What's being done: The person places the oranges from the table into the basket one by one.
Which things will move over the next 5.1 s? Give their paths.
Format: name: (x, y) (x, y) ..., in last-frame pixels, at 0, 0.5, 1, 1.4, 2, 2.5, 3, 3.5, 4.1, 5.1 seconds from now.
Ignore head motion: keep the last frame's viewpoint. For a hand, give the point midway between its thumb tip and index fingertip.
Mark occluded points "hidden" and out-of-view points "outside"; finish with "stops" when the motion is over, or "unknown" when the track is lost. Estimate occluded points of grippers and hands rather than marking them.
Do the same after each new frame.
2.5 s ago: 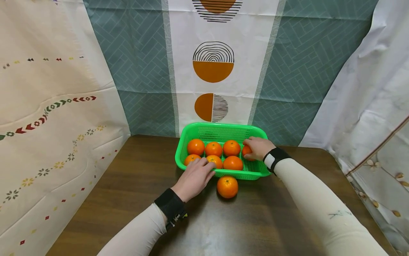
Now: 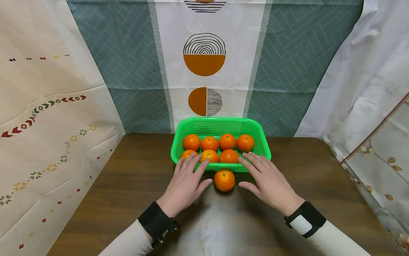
orange: (224, 181) (224, 181) (224, 181) (224, 181) (225, 184) (225, 183) (225, 183) (225, 184) (241, 170) (247, 150)
left hand: (208, 171) (207, 176) (204, 171) (200, 165) (192, 155) (180, 143) (177, 146) stops
right hand: (237, 172) (231, 186) (219, 189) (217, 188) (217, 192) (217, 190) (218, 188) (218, 190) (235, 176) (241, 151)

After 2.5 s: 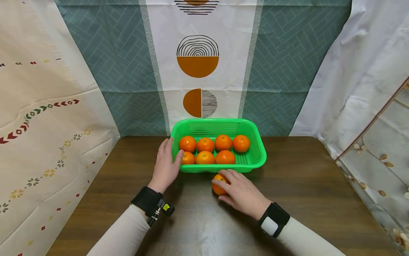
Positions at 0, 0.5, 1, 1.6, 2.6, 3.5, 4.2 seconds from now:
orange: (221, 184) (221, 184) (221, 185) (236, 171) (242, 150) (243, 157) (243, 157)
right hand: (213, 191) (214, 189) (214, 191) (230, 177) (236, 151) (236, 158) (235, 159)

